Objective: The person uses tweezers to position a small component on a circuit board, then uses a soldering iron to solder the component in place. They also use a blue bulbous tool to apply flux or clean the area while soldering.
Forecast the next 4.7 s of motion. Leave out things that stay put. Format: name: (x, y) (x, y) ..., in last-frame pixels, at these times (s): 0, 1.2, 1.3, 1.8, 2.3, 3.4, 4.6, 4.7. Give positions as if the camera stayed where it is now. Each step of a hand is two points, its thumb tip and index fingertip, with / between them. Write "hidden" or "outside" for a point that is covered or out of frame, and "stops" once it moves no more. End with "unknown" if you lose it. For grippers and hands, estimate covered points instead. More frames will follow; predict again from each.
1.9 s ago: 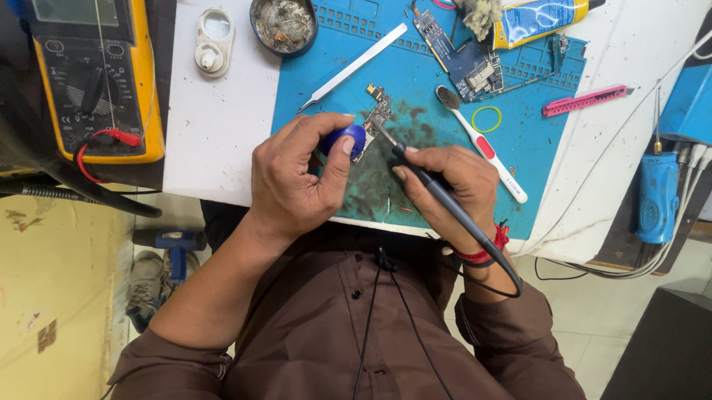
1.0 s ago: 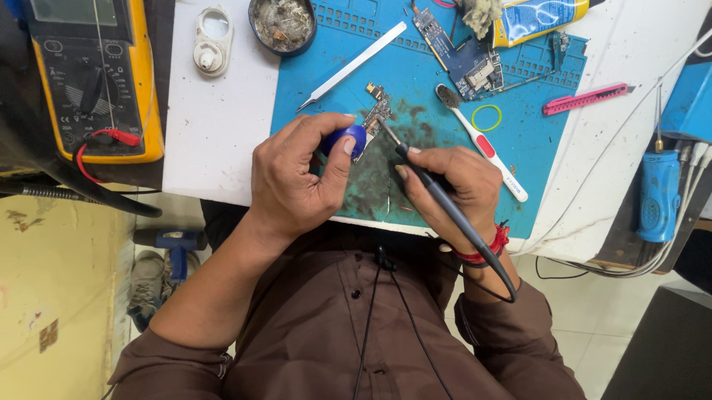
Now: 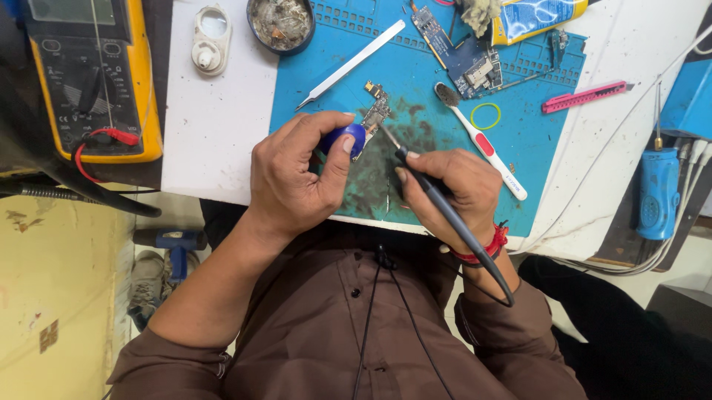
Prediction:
blue round desoldering wick spool: (344, 139) (340, 132) (339, 131) (336, 124) (334, 118) (338, 95) stops
left hand: (349, 135)/(347, 119) (344, 130)/(341, 111) (343, 129)/(339, 110) (340, 123)/(332, 100) (339, 117)/(331, 94) (347, 96)/(338, 72) stops

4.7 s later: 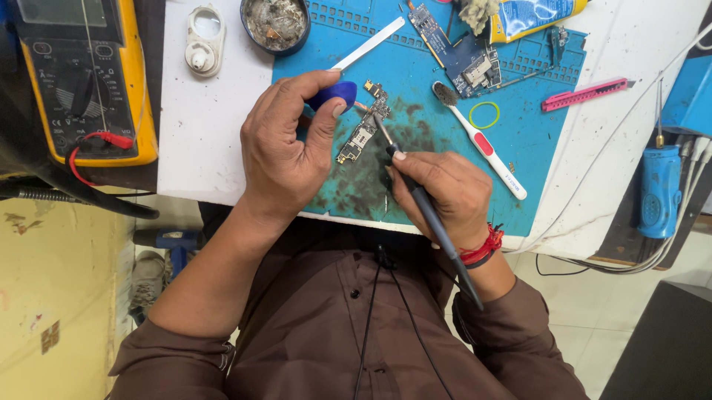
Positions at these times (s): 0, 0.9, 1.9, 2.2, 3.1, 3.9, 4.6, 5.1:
left hand: (343, 98)/(335, 75) (343, 101)/(334, 77) (351, 107)/(342, 82) stops

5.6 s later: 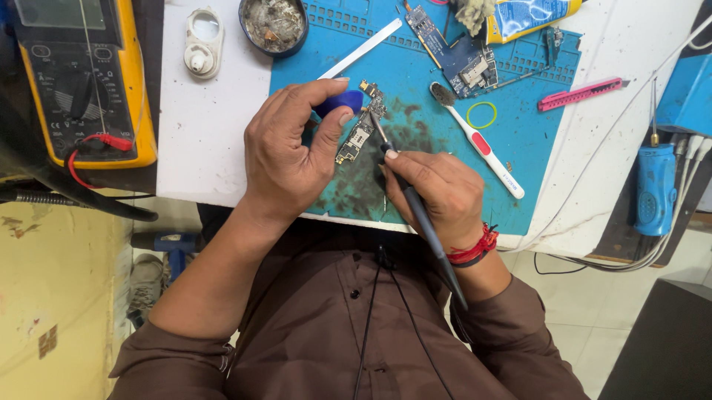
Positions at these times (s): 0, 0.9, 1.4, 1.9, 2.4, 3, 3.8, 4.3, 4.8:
dark grey soldering iron: (411, 197) (411, 196) (410, 199) (410, 205) (410, 207) (411, 211) (447, 197) hidden hidden
left hand: (351, 109)/(342, 85) (351, 109)/(342, 85) (350, 110)/(341, 86) (350, 110)/(342, 87) (352, 109)/(344, 85) (355, 111)/(346, 87) (342, 101)/(333, 78) (68, 254)/(60, 248) (68, 313)/(57, 313)
right hand: (389, 168)/(391, 157) (388, 170)/(390, 158) (387, 173)/(388, 161) (387, 176)/(389, 165) (388, 176)/(391, 166) (388, 179)/(393, 169) (410, 164)/(419, 147) unknown

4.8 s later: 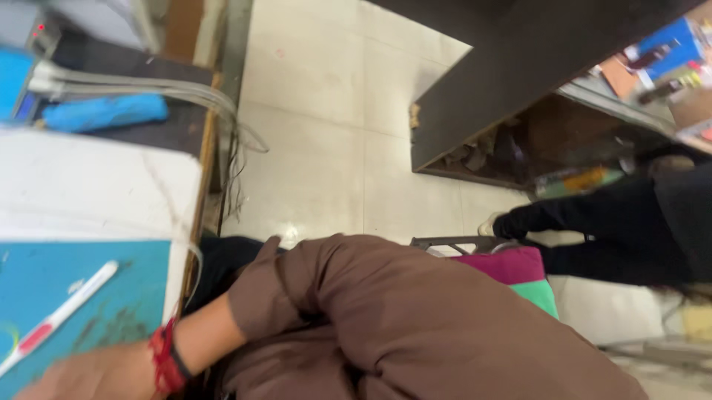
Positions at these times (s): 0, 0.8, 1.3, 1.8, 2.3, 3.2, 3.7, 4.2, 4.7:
dark grey soldering iron: hidden (399, 210) (391, 230) (392, 232) (388, 230) (383, 234) (380, 234) stops
left hand: (72, 357)/(62, 358) (300, 185)/(293, 165) (312, 191)/(303, 170) (315, 192)/(306, 174) (315, 191)/(306, 175) (308, 175)/(311, 171) stops
right hand: outside (374, 203)/(397, 169) (369, 214)/(381, 203) (370, 215)/(382, 204) (364, 213)/(375, 203) (359, 215)/(370, 205) (357, 216)/(367, 207) (356, 217)/(364, 209) (359, 219)/(367, 213)

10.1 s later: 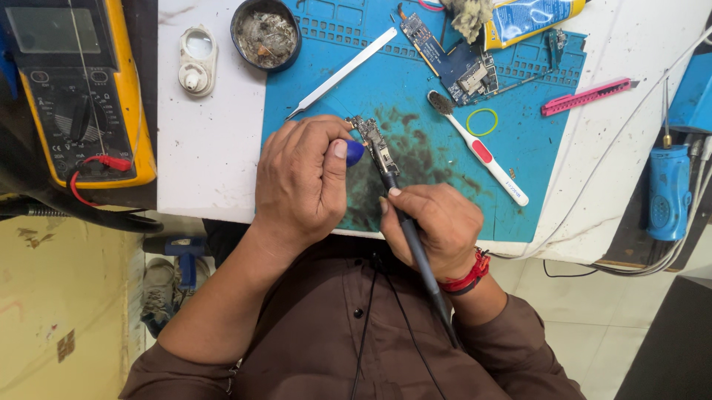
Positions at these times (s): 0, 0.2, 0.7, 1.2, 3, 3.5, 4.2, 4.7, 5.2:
blue round desoldering wick spool: (349, 152) (349, 152) (348, 153) (349, 153) (249, 197) (204, 283) (302, 228) (340, 177) (350, 175)
workbench drawer: hidden hidden hidden hidden hidden hidden hidden (512, 281) (527, 281)
left hand: (340, 138)/(344, 141) (340, 138)/(344, 141) (340, 139)/(342, 142) (340, 139)/(342, 142) (208, 203)/(235, 184) (160, 301)/(183, 256) (269, 230)/(292, 202) (357, 190)/(336, 157) (367, 190)/(346, 162)

